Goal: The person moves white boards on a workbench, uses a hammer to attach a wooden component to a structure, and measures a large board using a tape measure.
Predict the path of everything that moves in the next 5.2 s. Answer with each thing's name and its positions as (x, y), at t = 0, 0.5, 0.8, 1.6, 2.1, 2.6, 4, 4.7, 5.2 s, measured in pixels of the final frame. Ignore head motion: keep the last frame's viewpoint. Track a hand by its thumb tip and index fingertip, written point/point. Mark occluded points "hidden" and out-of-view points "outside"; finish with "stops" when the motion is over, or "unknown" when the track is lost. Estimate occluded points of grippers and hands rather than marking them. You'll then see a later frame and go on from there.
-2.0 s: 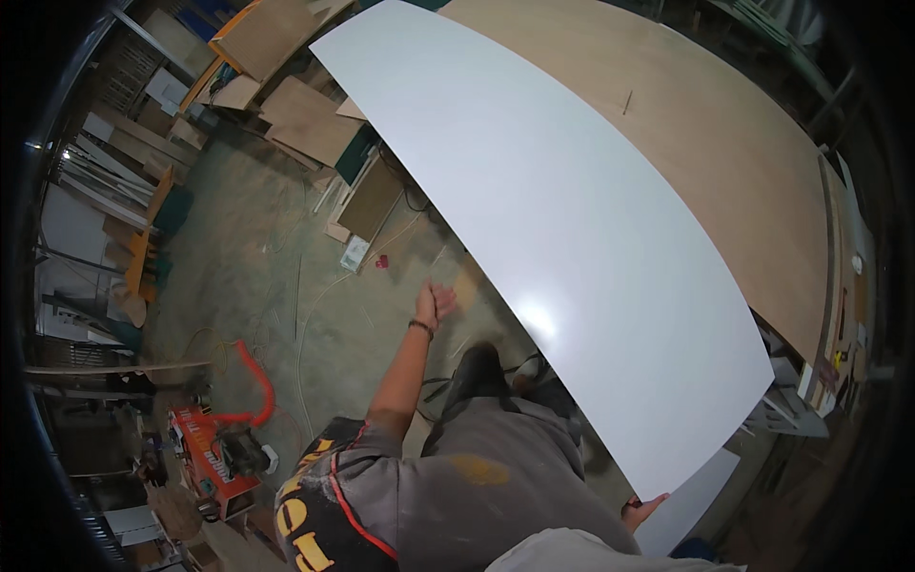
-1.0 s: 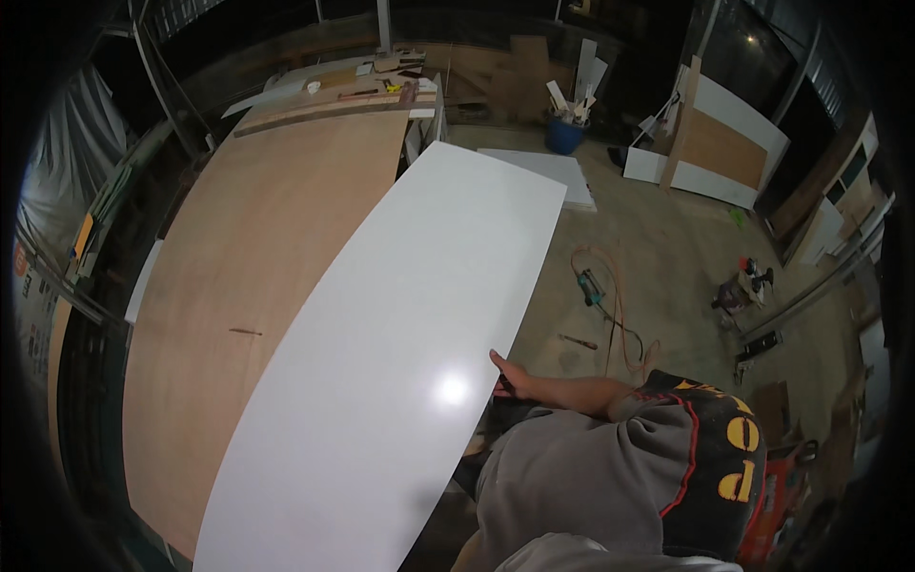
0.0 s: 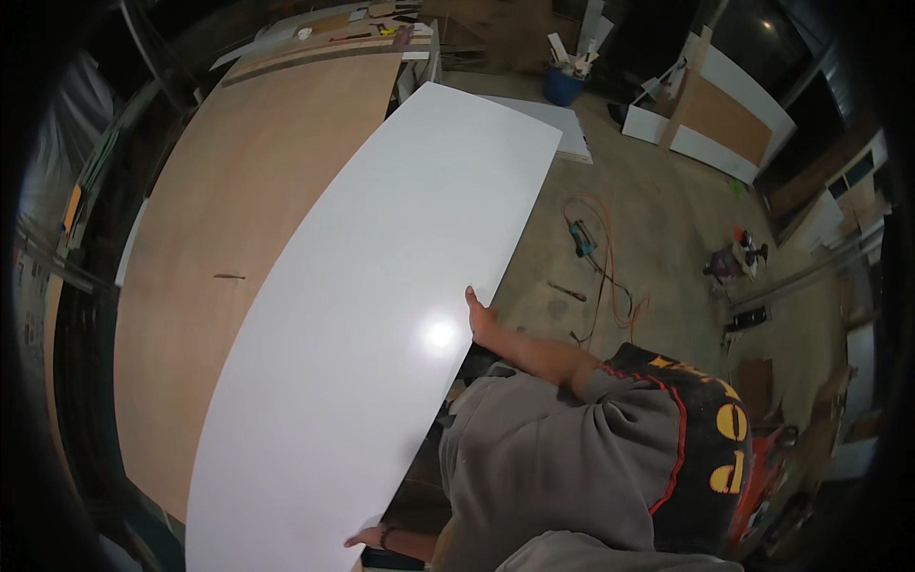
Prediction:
long white laminated board: (365, 336) (375, 317) (370, 313) (360, 295) (354, 289) (352, 299) (335, 278) (334, 285) (335, 307)
left hand: (338, 542)/(345, 524) (355, 533)/(363, 513) (390, 533)/(397, 513) (425, 509)/(426, 489) (437, 499)/(432, 474) (438, 476)/(431, 442) (405, 526)/(410, 507) (416, 534)/(421, 515) (420, 539)/(419, 516)
right hand: (468, 290)/(474, 305) (477, 283)/(484, 301) (475, 254)/(490, 270) (445, 201)/(466, 219) (435, 187)/(453, 204) (439, 252)/(443, 267) (419, 239)/(444, 250) (416, 239)/(441, 250) (413, 240)/(433, 252)

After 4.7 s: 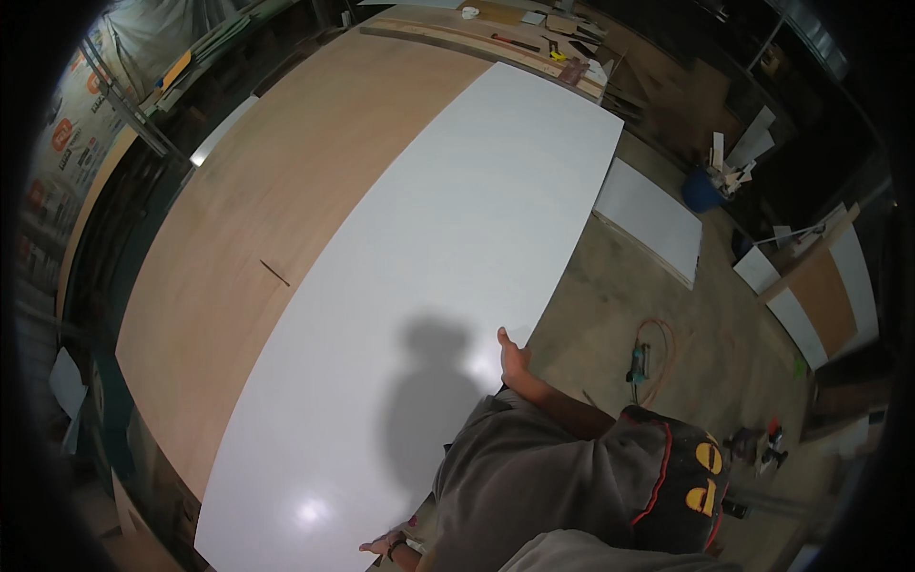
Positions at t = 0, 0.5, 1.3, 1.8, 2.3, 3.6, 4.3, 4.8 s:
long white laminated board: (403, 315) (394, 331) (363, 363) (361, 350) (371, 333) (344, 353) (349, 352) (353, 357)
left hand: (352, 539)/(364, 523) (351, 541)/(362, 521) (352, 533)/(372, 522) (342, 535)/(357, 518) (337, 532)/(356, 518) (401, 471)/(357, 455) (392, 469)/(351, 450) (390, 467)/(350, 449)
right hand: (501, 327)/(518, 340) (498, 319)/(510, 332) (497, 314)/(496, 324) (472, 336)/(488, 322) (466, 317)/(482, 333) (491, 245)/(535, 232) (485, 240)/(531, 228) (483, 238)/(526, 227)

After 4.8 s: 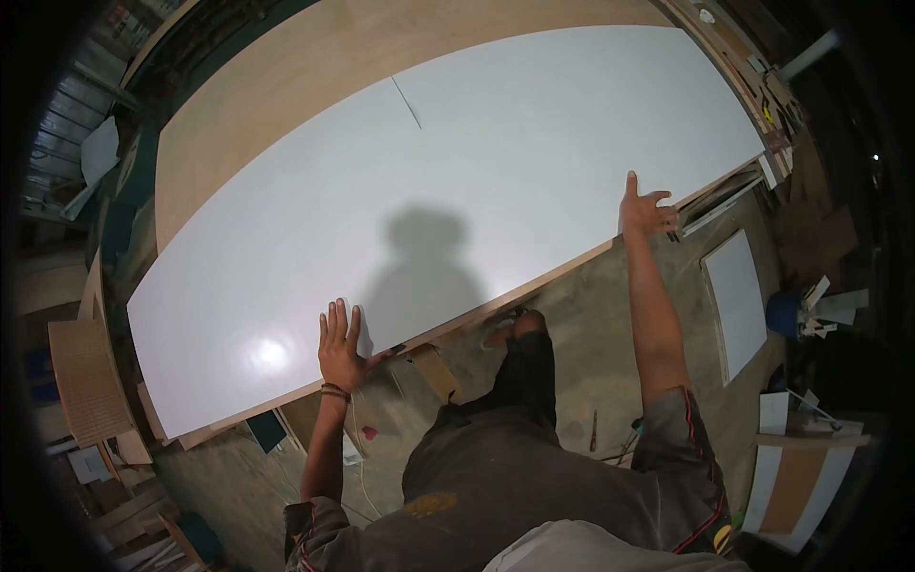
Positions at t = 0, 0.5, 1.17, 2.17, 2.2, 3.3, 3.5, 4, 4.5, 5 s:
long white laminated board: (429, 203) (430, 205) (445, 186) (423, 186) (422, 187) (299, 278) (294, 289) (254, 302) stops
shorter white laminated board: hidden hidden hidden hidden hidden (569, 98) (569, 98) (559, 105) (581, 104) (681, 190)
left hand: (386, 353)/(356, 307) (382, 356)/(352, 313) (383, 355)/(354, 316) (387, 354)/(350, 310) (387, 354)/(350, 310) (382, 367)/(346, 325) (382, 370)/(344, 328) (387, 375)/(350, 326) (389, 373)/(350, 331) (392, 358)/(349, 319)

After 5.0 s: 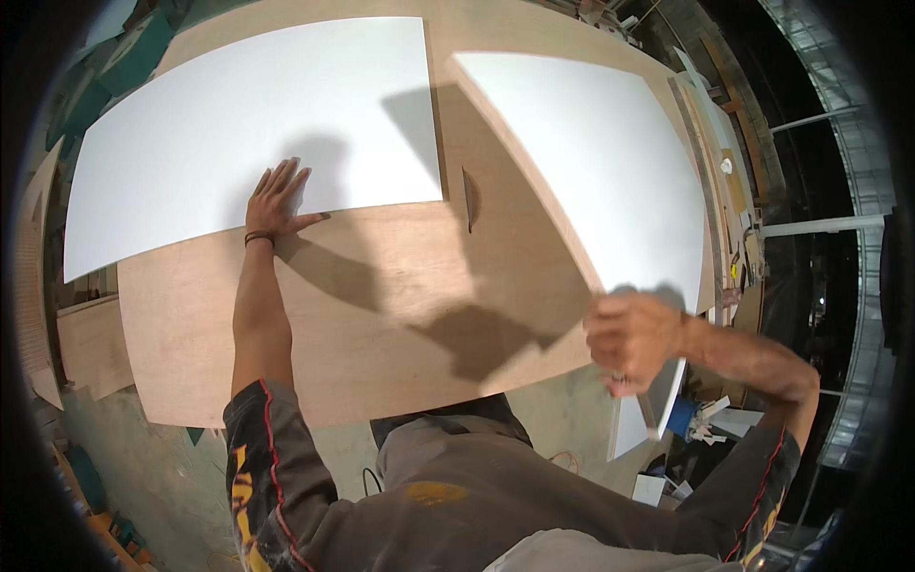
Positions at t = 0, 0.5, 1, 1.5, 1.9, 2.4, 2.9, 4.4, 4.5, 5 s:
shorter white laminated board: (615, 179) (585, 317) (576, 314) (569, 308) (588, 334) (572, 320) (587, 360) (240, 372) (225, 374) (187, 362)
left hand: (322, 219)/(307, 167) (211, 387)/(211, 405) (198, 398)/(205, 383) (224, 424)/(224, 423) (451, 374)/(427, 351) (466, 350)/(435, 348) (493, 379)/(463, 390) (188, 489)/(210, 488) (186, 490)/(207, 490) (143, 436)/(147, 439)
right hand: (614, 374)/(623, 353) (557, 487)/(560, 482) (533, 462)/(541, 459) (508, 452)/(515, 438) (513, 467)/(515, 462) (623, 381)/(608, 382) (641, 411)/(627, 414) (380, 360)/(430, 348) (354, 356)/(405, 344) (285, 401)/(298, 376)

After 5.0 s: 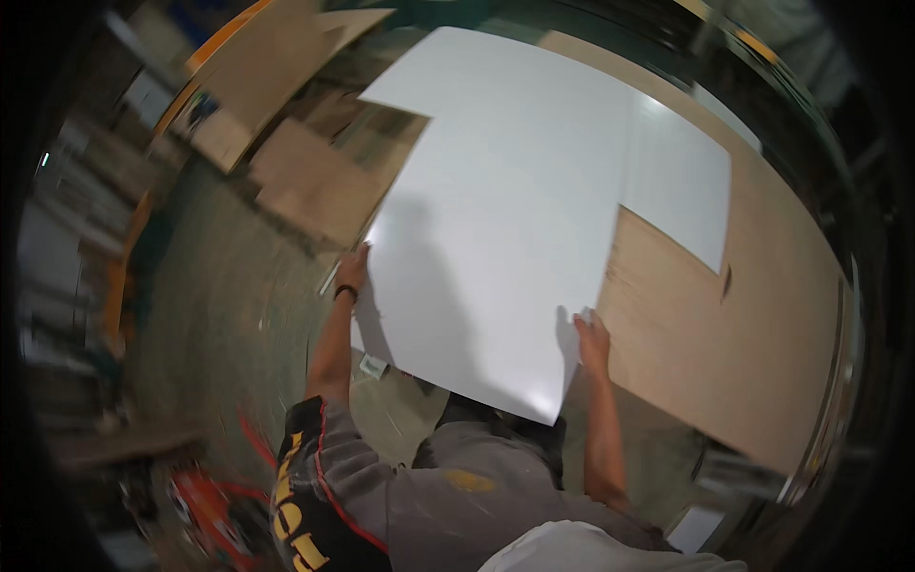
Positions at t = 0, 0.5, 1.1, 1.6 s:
shorter white laminated board: (493, 236) (511, 223) (583, 207) (583, 207)
left hand: (368, 245)/(352, 253) (396, 240)/(377, 238) (683, 507)/(692, 497) (719, 521)/(712, 516)
right hand: (577, 318)/(587, 312) (599, 474)/(602, 476) (615, 540)/(610, 538) (663, 550)/(657, 548)

